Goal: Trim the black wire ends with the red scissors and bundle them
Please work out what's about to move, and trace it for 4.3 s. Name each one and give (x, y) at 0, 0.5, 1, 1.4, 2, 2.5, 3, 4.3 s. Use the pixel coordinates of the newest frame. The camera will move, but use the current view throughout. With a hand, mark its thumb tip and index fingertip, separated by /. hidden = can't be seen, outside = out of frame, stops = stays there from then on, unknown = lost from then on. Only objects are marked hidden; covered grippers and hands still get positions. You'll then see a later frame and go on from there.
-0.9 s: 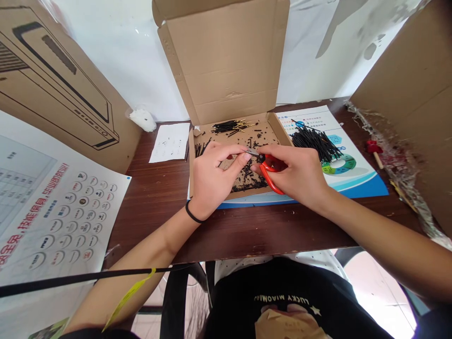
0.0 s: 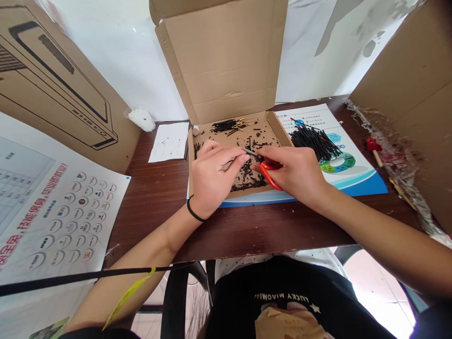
red-handled scissors: (265, 165) (268, 165) (266, 164) (271, 161) stops
short black wire: (232, 160) (235, 160) (232, 160) (234, 159) (250, 157) (250, 159) (250, 156) (224, 145)
left hand: (250, 155)/(251, 156) (249, 153)/(252, 153) (249, 155)/(252, 155) (252, 154)/(251, 153) (254, 153)/(255, 153) (255, 154)/(253, 155) (251, 150)/(247, 151) (230, 136)/(230, 167)

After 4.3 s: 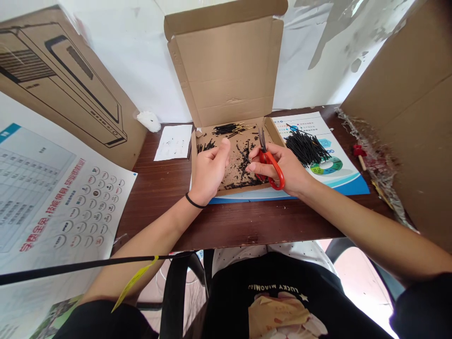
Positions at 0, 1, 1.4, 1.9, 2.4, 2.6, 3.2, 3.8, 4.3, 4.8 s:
red-handled scissors: (268, 159) (267, 158) (294, 140) (293, 144) (288, 143) (281, 142) (276, 151) (273, 153) (266, 165) (262, 167)
short black wire: (225, 146) (250, 156) (284, 134) hidden hidden hidden hidden hidden hidden hidden
short black wire: hidden hidden hidden hidden (221, 158) (227, 149) (241, 147) (245, 153) (243, 153) (241, 154)
left hand: (230, 139)/(230, 165) (256, 158)/(255, 160) (232, 140)/(231, 155) (221, 160)/(219, 163) (216, 159)/(214, 166) (222, 153)/(222, 156) (241, 147)/(237, 142) (246, 148)/(245, 151) (249, 150)/(247, 156) (251, 153)/(247, 157)
right hand: (246, 171)/(252, 158) (248, 169)/(249, 157) (275, 143)/(276, 134) (295, 143)/(295, 141) (286, 138)/(286, 132) (272, 142)/(270, 134) (254, 157)/(255, 145) (252, 154)/(253, 148) (250, 162)/(253, 157) (247, 165)/(252, 160)

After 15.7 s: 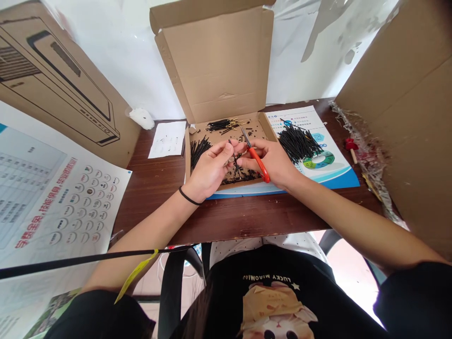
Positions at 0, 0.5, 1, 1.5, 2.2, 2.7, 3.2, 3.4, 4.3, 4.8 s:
short black wire: (234, 158) (237, 150) (240, 146) (237, 153) (233, 149) (230, 149) (234, 149) (233, 148) (237, 149) (238, 148)
left hand: (236, 143)/(238, 146) (224, 136)/(230, 148) (231, 148)/(228, 163) (239, 145)/(241, 147) (239, 149)/(236, 150) (238, 150)/(235, 148) (240, 149)/(236, 148) (240, 149)/(235, 147) (242, 150)/(233, 149) (242, 148)/(237, 147)
right hand: (235, 166)/(237, 156) (231, 167)/(241, 151) (235, 165)/(245, 145) (232, 171)/(243, 150) (238, 158)/(245, 150) (236, 159)/(244, 156) (239, 155)/(249, 158) (238, 157)/(245, 154) (237, 156)/(249, 160) (233, 166)/(233, 153)

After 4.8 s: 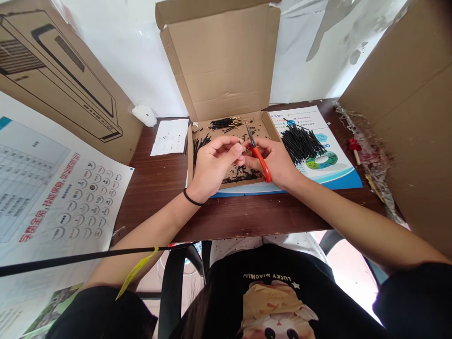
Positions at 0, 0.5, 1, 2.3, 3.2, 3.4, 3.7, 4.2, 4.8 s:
right hand: (236, 164)/(236, 152) (242, 156)/(245, 146) (243, 155)/(247, 149) (240, 156)/(246, 153) (241, 157)/(245, 149) (241, 158)/(246, 151) (240, 159)/(248, 155) (240, 154)/(255, 162) (240, 156)/(250, 159)

